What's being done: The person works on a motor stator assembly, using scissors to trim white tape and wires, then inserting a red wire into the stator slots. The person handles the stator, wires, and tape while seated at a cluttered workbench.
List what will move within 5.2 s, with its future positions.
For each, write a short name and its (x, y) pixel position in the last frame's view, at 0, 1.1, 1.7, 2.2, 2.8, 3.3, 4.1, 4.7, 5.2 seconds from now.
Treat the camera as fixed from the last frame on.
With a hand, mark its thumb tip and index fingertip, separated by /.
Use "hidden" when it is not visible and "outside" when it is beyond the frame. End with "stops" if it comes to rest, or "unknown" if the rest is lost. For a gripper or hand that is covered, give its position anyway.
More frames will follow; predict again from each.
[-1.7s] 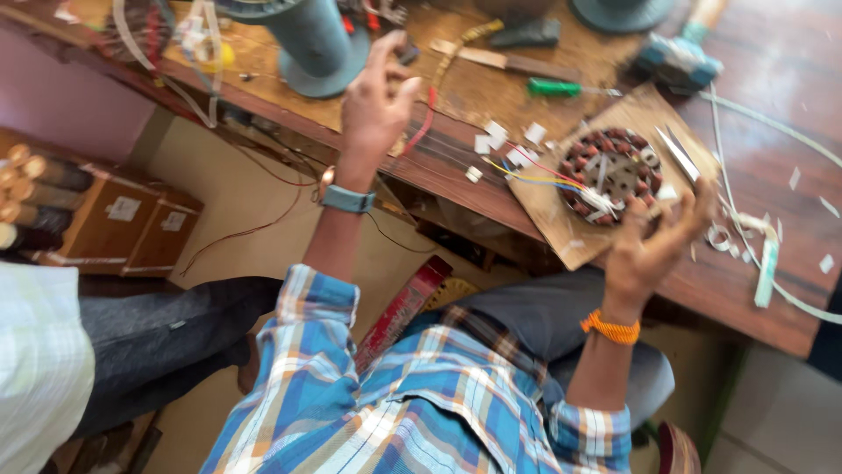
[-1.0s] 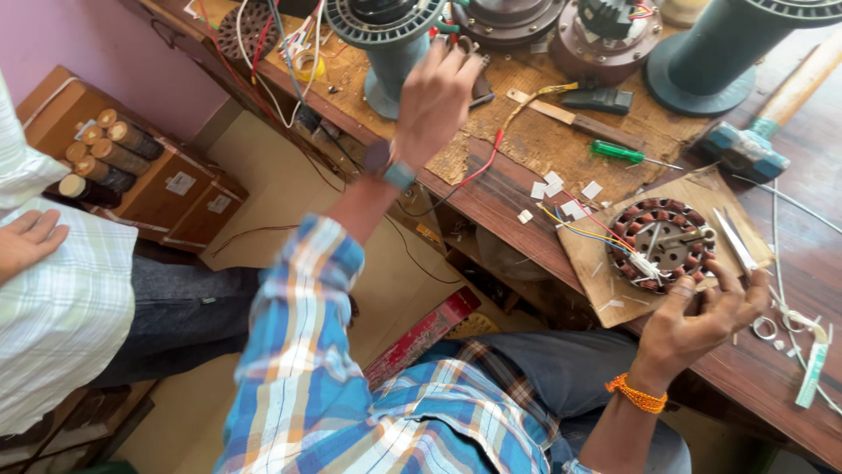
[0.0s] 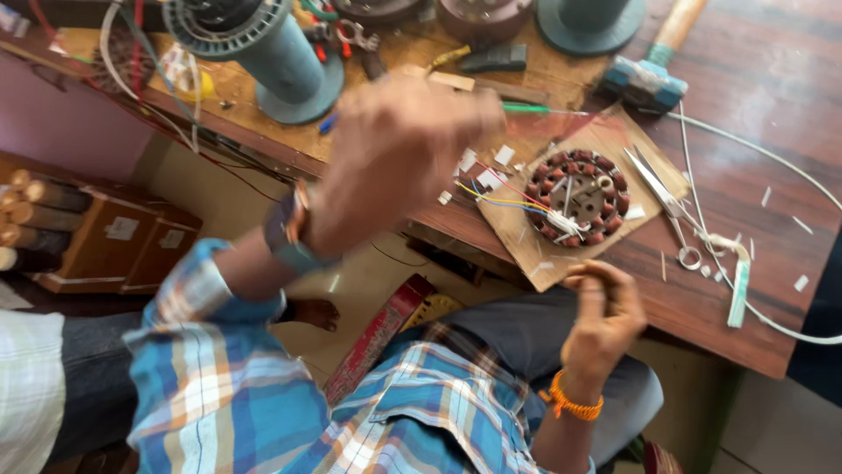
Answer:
thin red wire sleeve: (566, 125) (602, 435) (668, 390) (588, 405) (594, 370) (820, 433) outside (635, 214) (627, 222)
left hand: (461, 137)/(473, 131) (503, 342)/(497, 334) (516, 348)/(533, 319) (488, 299)/(500, 293) (505, 289)/(496, 294) (421, 198)/(412, 215) (610, 213)/(622, 177) (606, 216)/(622, 144) (607, 214)/(601, 135)
right hand: (588, 273)/(586, 265) (540, 346)/(545, 339) (569, 336)/(573, 325) (497, 320)/(507, 315) (568, 323)/(562, 319) (790, 392)/(767, 387) (786, 238)/(797, 238) (634, 190)/(645, 192) (627, 212)/(633, 203)

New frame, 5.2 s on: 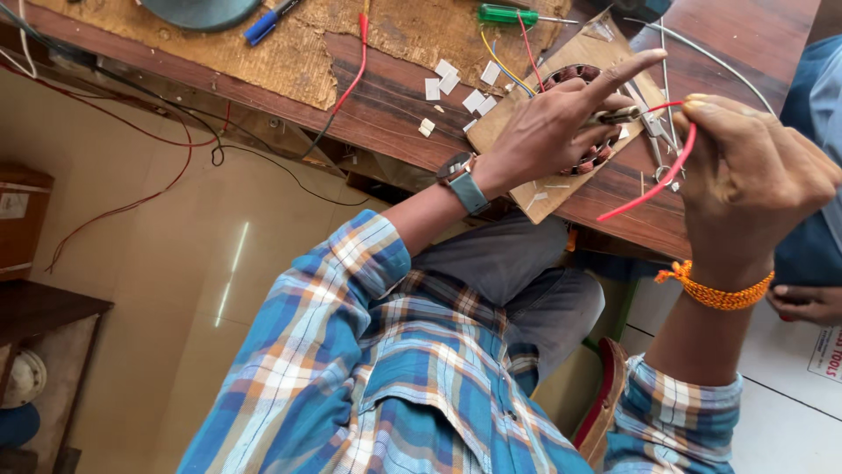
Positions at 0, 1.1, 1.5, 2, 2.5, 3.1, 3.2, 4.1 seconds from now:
thin red wire sleeve: (689, 138) (708, 44) (602, 107) (569, 77) (551, 77) (626, 72) (622, 72) (592, 124)
left hand: (617, 132)/(653, 42) (575, 113)/(581, 31) (562, 94)/(551, 40) (414, 93)/(456, 65) (383, 53)/(435, 66) (450, 86)/(465, 71) (438, 75)/(447, 62) (529, 102)/(534, 75)
right hand: (689, 128)/(699, 117) (699, 57)/(714, 68) (636, 107)/(641, 94) (586, 105)/(598, 101) (565, 99)/(575, 83) (624, 73)/(625, 63) (620, 75)/(624, 66) (609, 119)/(631, 83)

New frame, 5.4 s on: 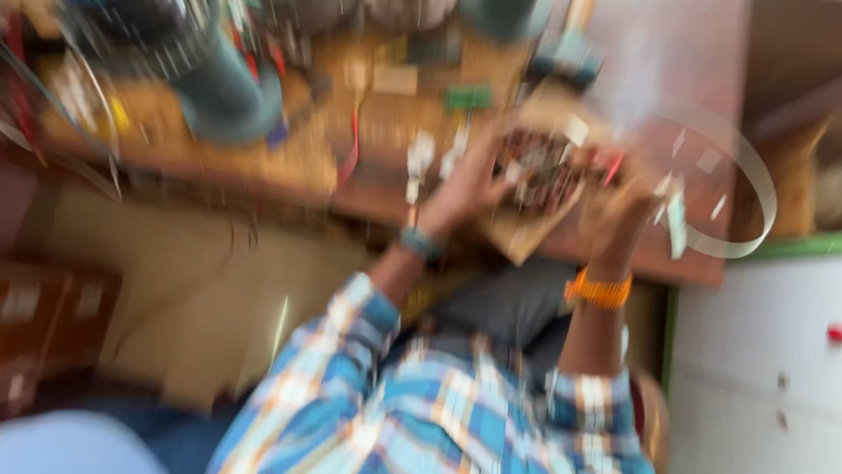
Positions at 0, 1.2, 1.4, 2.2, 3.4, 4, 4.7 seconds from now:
thin red wire sleeve: (613, 167) (547, 119) (521, 142) (519, 127) (557, 159) (549, 146) (552, 160)
copper-wound motor stator with lead wires: (537, 169) (541, 166) (541, 169) (533, 177) (527, 196) stops
left hand: (527, 178)/(519, 117) (528, 174)/(519, 150) (525, 174)/(521, 153) (529, 165)/(530, 150) (493, 192)/(501, 184) (496, 200)/(497, 190) (498, 184)/(493, 172)
right hand: (594, 147)/(594, 154) (609, 180)/(631, 158) (723, 456)/(760, 442) (545, 154)/(554, 143) (547, 170)/(557, 154) (550, 155)/(557, 151) (547, 176)/(553, 179)

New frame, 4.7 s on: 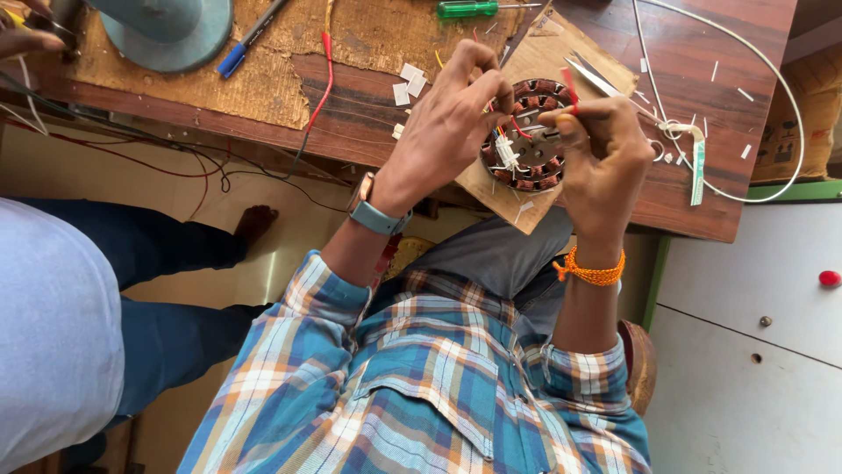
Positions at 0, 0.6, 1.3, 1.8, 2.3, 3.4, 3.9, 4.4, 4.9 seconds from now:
thin red wire sleeve: (571, 90) (587, 103) (599, 89) (605, 75) (606, 73) (602, 69) (606, 72) (604, 80) (610, 64)
left hand: (503, 120)/(497, 104) (509, 89)/(487, 91) (573, 20)/outside (570, 29)/outside (568, 28)/(576, 18) (590, 36)/(588, 27) (582, 43)/(582, 43) (578, 54)/(576, 46) (571, 26)/(564, 40)
right hand: (564, 111)/(570, 114) (531, 103)/(530, 91) (555, 96)/(553, 79) (610, 59)/(593, 47) (580, 32)/(586, 13) (603, 18)/(590, 25) (610, 17)/(588, 29) (596, 26)/(590, 45) (596, 23)/(598, 5)

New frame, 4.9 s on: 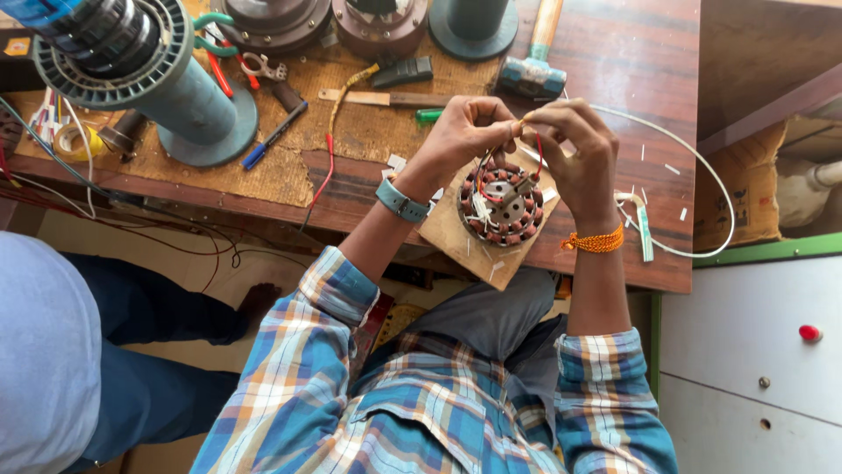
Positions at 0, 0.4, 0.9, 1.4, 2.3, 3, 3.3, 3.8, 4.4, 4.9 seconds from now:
thin red wire sleeve: (539, 151) (529, 155) (528, 160) (520, 167) (527, 162) (511, 190) stops
left hand: (517, 126)/(514, 135) (509, 139)/(504, 135) (499, 135)/(493, 141) (493, 144)/(480, 143) (496, 138)/(492, 147) (443, 131)/(449, 138) (420, 163)/(424, 170) (439, 158)/(447, 160) (521, 184)/(524, 177) (520, 189)/(527, 180)
right hand: (534, 123)/(532, 111) (525, 134)/(518, 139) (509, 129)/(516, 121) (517, 126)/(512, 132) (503, 130)/(512, 123) (506, 189)/(503, 174) (483, 201)/(468, 179) (493, 189)/(491, 182) (538, 187)/(543, 180) (542, 187)/(548, 182)

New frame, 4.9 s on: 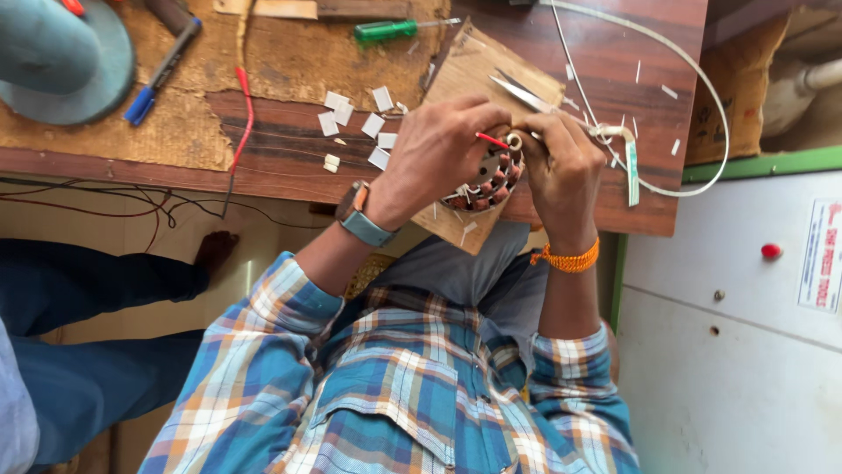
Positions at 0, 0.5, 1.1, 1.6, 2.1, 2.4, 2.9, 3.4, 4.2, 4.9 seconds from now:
copper-wound motor stator with lead wires: (479, 167) (466, 170) (467, 166) (469, 163) (471, 160) (473, 162) (473, 162) (472, 163) (460, 152) (461, 154)
left hand: (491, 132)/(499, 119) (486, 149)/(496, 129) (478, 131)/(486, 118) (477, 128)/(489, 112) (473, 129)/(491, 117) (474, 128)/(494, 112) (474, 130)/(492, 114) (478, 127)/(495, 112) (416, 99)/(427, 83) (420, 111)/(416, 108)
right hand: (517, 129)/(524, 121) (502, 140)/(497, 144) (505, 141)/(504, 126) (508, 131)/(508, 119) (521, 130)/(510, 136) (505, 132)/(512, 120) (496, 134)/(512, 123) (511, 135)/(511, 115) (521, 128)/(513, 147) (504, 149)/(512, 123)

